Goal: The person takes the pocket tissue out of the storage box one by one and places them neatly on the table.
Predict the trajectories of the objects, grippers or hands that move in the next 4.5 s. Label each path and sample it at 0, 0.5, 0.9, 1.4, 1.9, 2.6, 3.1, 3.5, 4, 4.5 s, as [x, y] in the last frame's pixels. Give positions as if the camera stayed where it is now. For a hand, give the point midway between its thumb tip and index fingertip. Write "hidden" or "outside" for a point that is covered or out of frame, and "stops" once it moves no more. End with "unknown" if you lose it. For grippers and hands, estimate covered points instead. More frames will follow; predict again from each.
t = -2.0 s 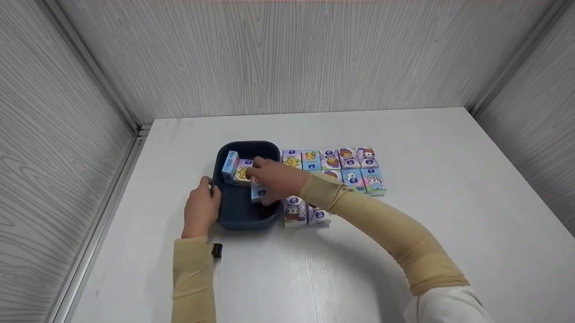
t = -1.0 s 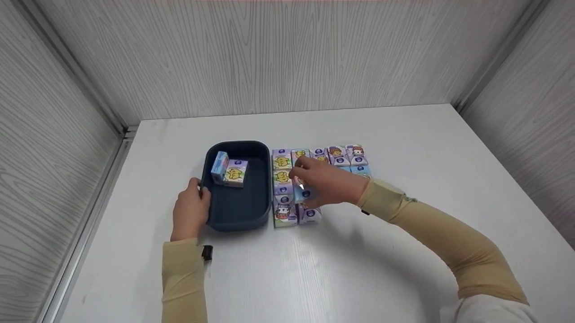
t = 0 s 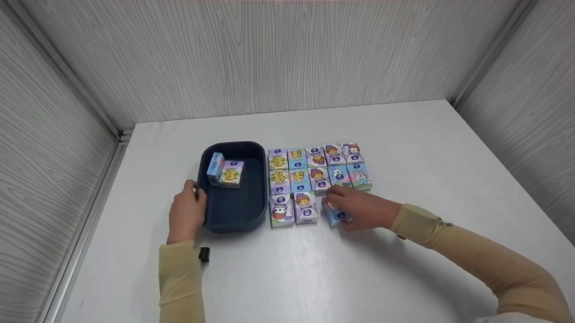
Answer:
blue pocket tissue pack: [335, 213] [327, 207] [323, 205] [324, 203] [324, 203] [324, 203] [324, 203] [324, 203] [324, 203] hidden
right hand: [328, 211] [325, 208] [320, 210] [312, 201] [264, 180] [216, 170] [212, 175] [210, 176] [219, 166] [218, 167]

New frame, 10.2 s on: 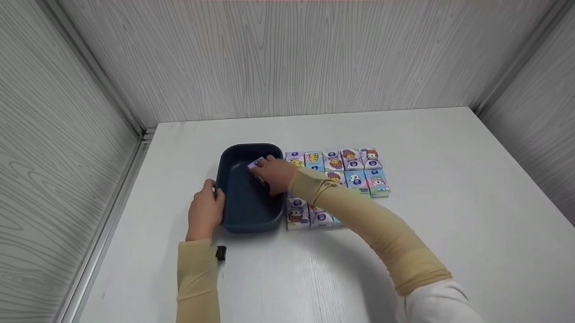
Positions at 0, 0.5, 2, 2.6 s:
purple pocket tissue pack with yellow cartoon: [259, 168] [262, 181] [392, 196] [391, 220]
right hand: [256, 177] [256, 176] [383, 194] [384, 217]

